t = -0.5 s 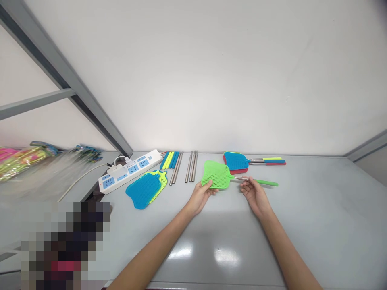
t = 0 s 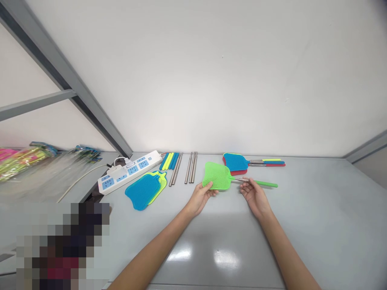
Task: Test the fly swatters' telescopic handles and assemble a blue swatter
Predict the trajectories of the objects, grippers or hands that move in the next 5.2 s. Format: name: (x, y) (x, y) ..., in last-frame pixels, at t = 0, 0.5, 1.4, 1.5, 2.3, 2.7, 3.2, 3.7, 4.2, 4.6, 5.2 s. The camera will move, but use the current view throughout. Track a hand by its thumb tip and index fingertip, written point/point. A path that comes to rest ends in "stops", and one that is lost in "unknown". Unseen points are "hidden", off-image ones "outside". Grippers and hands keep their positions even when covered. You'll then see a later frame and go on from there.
green fly swatter: (229, 178) (237, 171) (245, 163) stops
blue swatter head: (143, 192) (143, 192) (142, 196) (140, 196) (174, 202) (192, 211) (196, 219) (197, 217) (196, 215) (200, 215) (200, 213)
left hand: (212, 184)/(216, 183) (211, 183)/(209, 173) (156, 177)/(155, 176) (156, 177)/(155, 178) (187, 180)/(187, 183) (203, 189)/(202, 192) (205, 192)/(202, 198) (204, 191)/(201, 196) (202, 188)/(198, 198) stops
right hand: (251, 179)/(246, 178) (258, 172)/(253, 171) unknown

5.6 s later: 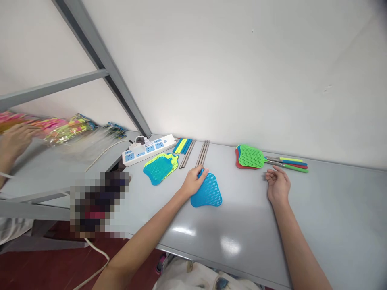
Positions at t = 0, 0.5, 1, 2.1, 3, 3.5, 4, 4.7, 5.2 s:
blue swatter head: (207, 191) (205, 192) (206, 198) (209, 211) (211, 184) (216, 167) (213, 157) (205, 173) (199, 192)
telescopic metal rod: (206, 154) (206, 154) (206, 154) (213, 170) (212, 163) (227, 174) (232, 168) (232, 176) (236, 182)
left hand: (208, 171)/(206, 175) (208, 171)/(211, 169) (211, 175)/(210, 180) (221, 189)/(224, 193) (205, 162)/(210, 159) (207, 148)/(210, 146) (205, 141)/(206, 149) (200, 153)/(203, 157) (210, 167)/(208, 177)
right hand: (275, 172)/(274, 167) (275, 172)/(274, 167) (273, 172)/(273, 167) (272, 172)/(272, 168) (225, 169)/(219, 163) (234, 172)/(227, 167) (244, 173)/(237, 170) (244, 174)/(239, 174) (243, 173)/(239, 175)

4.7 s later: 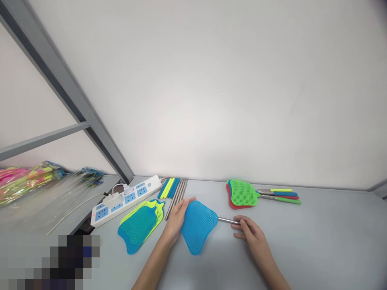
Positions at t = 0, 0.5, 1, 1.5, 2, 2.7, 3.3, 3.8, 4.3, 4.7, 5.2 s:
blue swatter head: (198, 226) (193, 258) (195, 252) (195, 244) (194, 245) (191, 245) (194, 250) stops
telescopic metal rod: (230, 221) (235, 228) (236, 223) (238, 225) (241, 222) (234, 217) (245, 228) stops
left hand: (190, 200)/(195, 203) (203, 217)/(202, 231) (206, 227)/(209, 224) (217, 230)/(221, 223) (222, 230)/(219, 236) (212, 221)/(212, 230) (218, 231)/(222, 242) (211, 246)/(220, 239) (217, 243)/(223, 232) (216, 241)/(224, 233) (218, 239)/(225, 234)
right hand: (242, 220)/(237, 219) (241, 219)/(237, 221) (241, 221)/(238, 219) (241, 220)/(237, 219) (241, 222)/(235, 221) (234, 235)/(226, 241) (243, 224)/(236, 228) (242, 224)/(235, 227) (241, 224)/(235, 227) stops

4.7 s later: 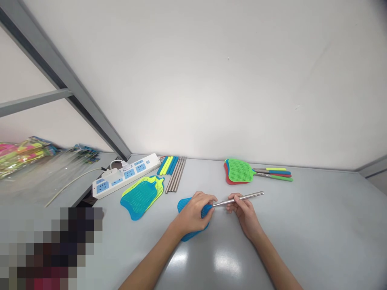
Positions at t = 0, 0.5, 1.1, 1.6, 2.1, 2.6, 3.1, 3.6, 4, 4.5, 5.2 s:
blue swatter head: (193, 216) (193, 214) (193, 223) (188, 219) (185, 219) (184, 219) (191, 212) (196, 205) (198, 201) (198, 196) (206, 197)
telescopic metal rod: (239, 199) (239, 199) (238, 200) (236, 201) (236, 203) (233, 203) (236, 200) (240, 198) (244, 197) (245, 199) (251, 196)
left hand: (213, 209)/(220, 203) (214, 208)/(221, 204) (221, 212)/(222, 209) (219, 212)/(221, 205) (209, 211)/(214, 217) (216, 211)/(218, 212) (195, 191)/(195, 184) (194, 190)/(190, 183) (192, 185)/(191, 184) (191, 184)/(189, 182) (203, 190)/(206, 188)
right hand: (236, 197)/(231, 198) (235, 197)/(229, 200) (234, 199)/(229, 202) (230, 202)/(224, 202) (227, 206)/(220, 204) (227, 205)/(220, 204) (232, 198)/(225, 200) (236, 196)/(230, 196) (239, 195)/(234, 194) (240, 196)/(235, 195) (248, 194)/(243, 193)

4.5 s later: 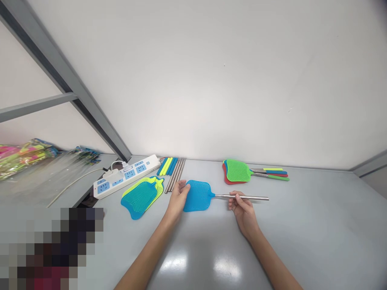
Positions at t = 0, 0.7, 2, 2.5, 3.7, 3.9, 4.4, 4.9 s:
blue swatter head: (197, 196) (204, 196) stops
telescopic metal rod: (242, 197) (248, 195) (247, 194) (247, 194) (251, 201) stops
left hand: (190, 184)/(188, 182) (201, 190)/(205, 187) (203, 192)/(207, 190) (203, 192)/(207, 192) (202, 189)/(206, 188) stops
right hand: (238, 195)/(233, 194) (245, 193)/(240, 192) (245, 191)/(241, 191) (244, 192)/(240, 191) (242, 196)/(242, 200) stops

